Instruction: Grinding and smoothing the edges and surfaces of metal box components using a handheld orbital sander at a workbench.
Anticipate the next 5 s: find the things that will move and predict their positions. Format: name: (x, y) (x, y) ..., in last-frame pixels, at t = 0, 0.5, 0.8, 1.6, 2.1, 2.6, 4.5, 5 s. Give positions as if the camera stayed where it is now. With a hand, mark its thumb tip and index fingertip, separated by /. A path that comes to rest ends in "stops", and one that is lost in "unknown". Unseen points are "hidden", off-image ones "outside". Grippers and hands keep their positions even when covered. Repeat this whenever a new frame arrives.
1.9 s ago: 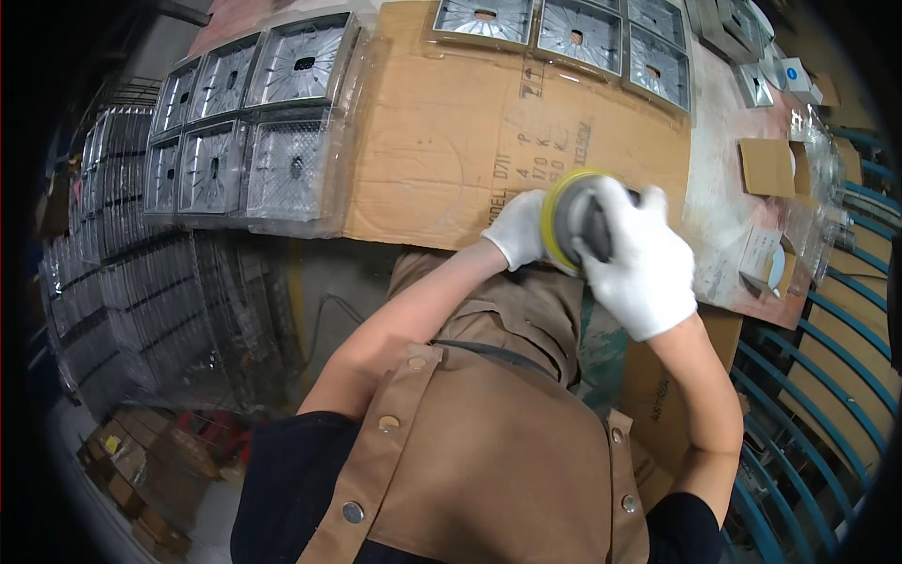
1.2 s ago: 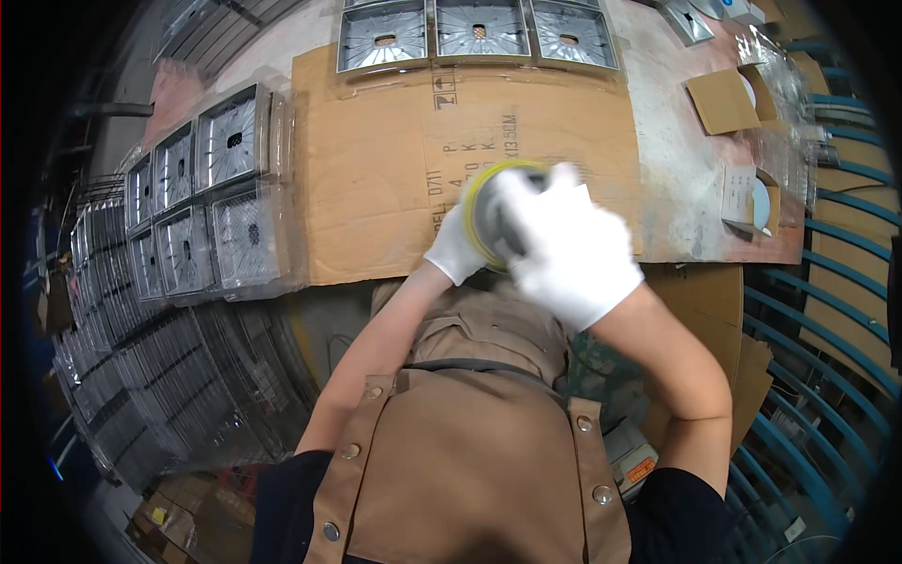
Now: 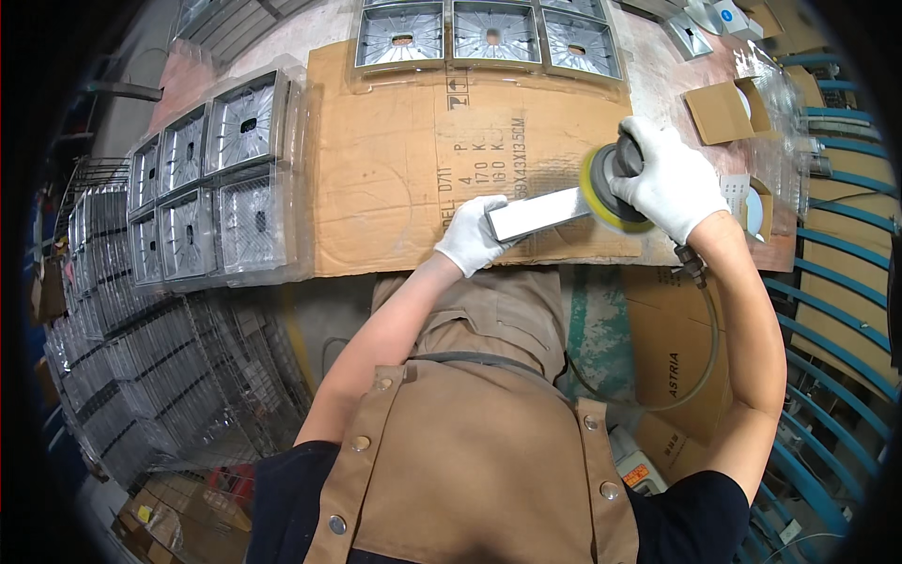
orbital sander with yellow pad: (622, 183) (617, 181) (617, 179) (651, 193) (532, 205) (655, 188) (562, 195) (559, 201)
shallow square metal box: (543, 213) (541, 213) (543, 212) (542, 208) (543, 208) (544, 207) (524, 220) (508, 222)
left hand: (524, 244)/(515, 204) (522, 243)/(513, 204) (523, 233)/(518, 216) (511, 225)/(515, 208) (520, 223)/(519, 211) (527, 244)/(509, 200) (523, 236)/(518, 218) (500, 211)/(518, 202)
right hand: (629, 159)/(633, 135) (625, 158)/(628, 131) (621, 189)/(633, 134) (645, 201)/(676, 155) (545, 216)/(548, 153) (650, 193)/(686, 153) (567, 210)/(572, 150) (561, 219)/(565, 167)

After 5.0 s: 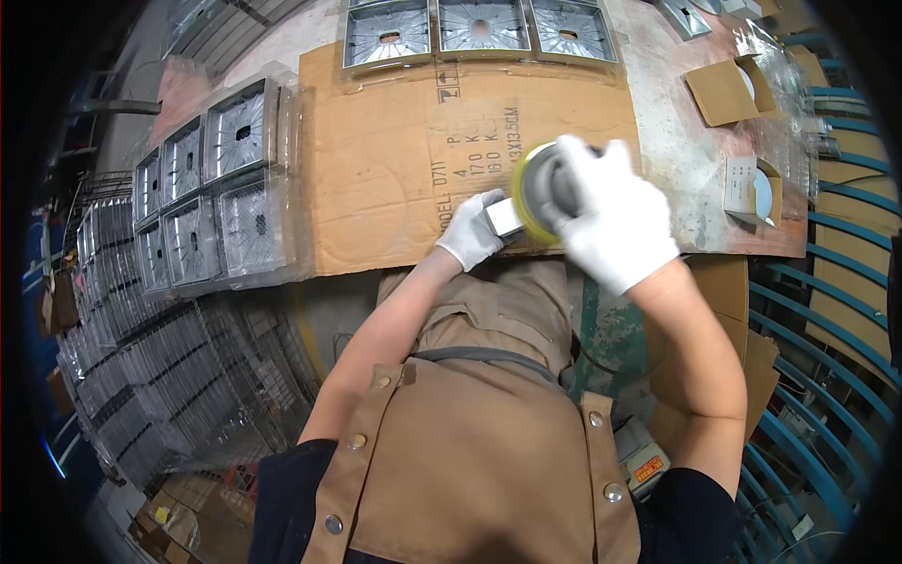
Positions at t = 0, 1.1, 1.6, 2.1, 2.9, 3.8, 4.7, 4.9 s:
orbital sander with yellow pad: (555, 190) (661, 198) (665, 201) (583, 195) (516, 211) (566, 183) (523, 194) (578, 174)
shallow square metal box: (510, 214) (553, 196) (577, 192) (524, 203) hidden (531, 205) (505, 215) (539, 203)
left hand: (501, 203)/(521, 194) (542, 229)/(532, 186) (569, 218)/(566, 185) (516, 231)/(500, 209) (517, 222)/(507, 202) (515, 226)/(507, 206) (519, 226)/(513, 207) (510, 225)/(509, 207)
right hand: (558, 209)/(560, 155) (655, 204)/(695, 155) (662, 214)/(700, 170) (590, 214)/(607, 140) (530, 240)/(516, 180) (573, 163)/(569, 118) (526, 180)/(527, 141) (572, 166)/(571, 118)

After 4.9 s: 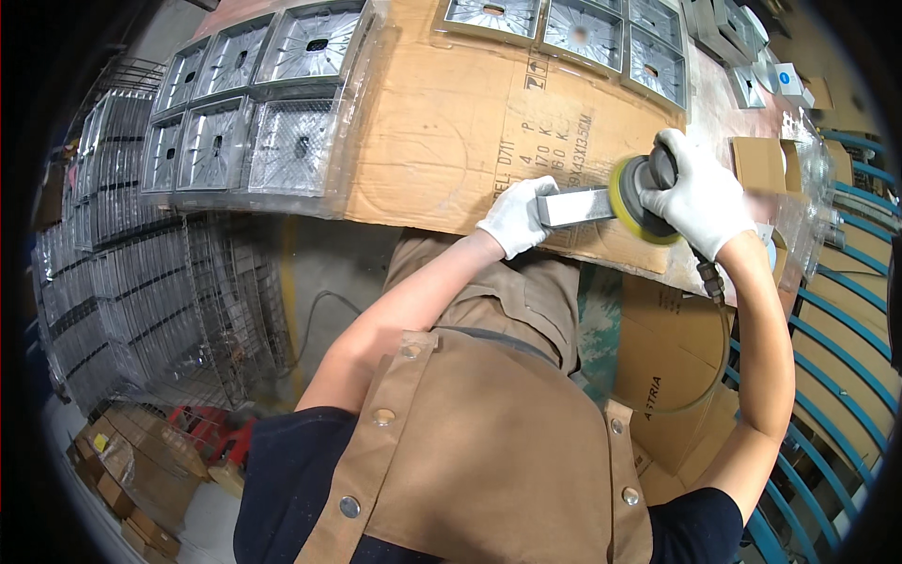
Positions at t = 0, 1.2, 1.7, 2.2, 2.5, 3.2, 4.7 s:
orbital sander with yellow pad: (648, 193) (694, 187) (629, 192) (636, 195) (695, 227) (641, 230) (687, 218)
shallow square metal box: (586, 207) (586, 205) (555, 205) (554, 203) (576, 203) (571, 208) (594, 205)
left hand: (552, 220)/(556, 202) (562, 226)/(552, 204) (551, 229)/(548, 204) (560, 226)/(549, 201) (559, 225)/(546, 204) (549, 227)/(546, 205) (580, 235)/(566, 176)
right hand: (647, 185)/(656, 143) (689, 188)/(711, 152) (633, 206)/(645, 158) (636, 215)/(647, 163) (693, 234)/(729, 197) (644, 250)/(669, 198) (683, 219)/(731, 200)

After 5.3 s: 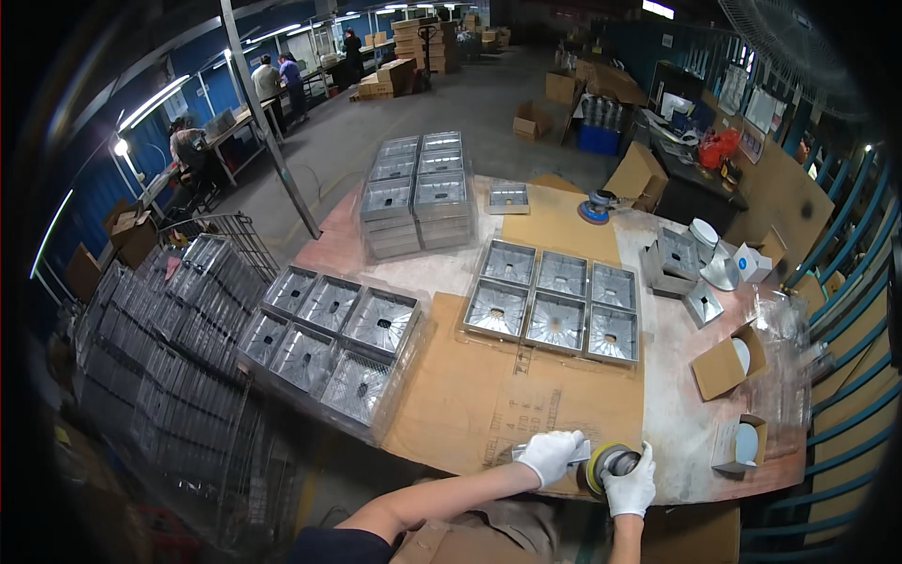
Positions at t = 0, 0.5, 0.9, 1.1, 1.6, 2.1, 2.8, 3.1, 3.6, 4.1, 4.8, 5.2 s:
orbital sander with yellow pad: (613, 470) (642, 455) (579, 438) (540, 445) (541, 461) (545, 474) (539, 464) (544, 467) (544, 469) (567, 477) (559, 445) (559, 442)
shallow square metal box: (571, 451) (565, 443) (546, 455) (557, 449) (580, 437) (572, 443) (581, 438) (578, 439) (577, 440) (571, 446) (537, 454) (551, 449)
left hand: (571, 459)/(574, 442) (552, 465)/(540, 443) (550, 466)/(545, 447) (552, 465)/(557, 437) (547, 455)/(545, 448) (550, 457)/(548, 445) (548, 457)/(547, 448) (550, 457)/(549, 448) (549, 459)/(549, 447) (551, 462)/(549, 448) (554, 464)/(557, 448) (559, 469)/(562, 451)
right hand: (607, 475)/(648, 443) (637, 463)/(677, 429) (577, 451)/(589, 409) (541, 467)/(539, 428) (546, 485)/(546, 447) (550, 493)/(548, 454) (547, 484)/(543, 446) (549, 487)/(549, 448) (551, 489)/(551, 450) (574, 494)/(580, 450) (569, 464)/(575, 421) (566, 458)/(574, 414)

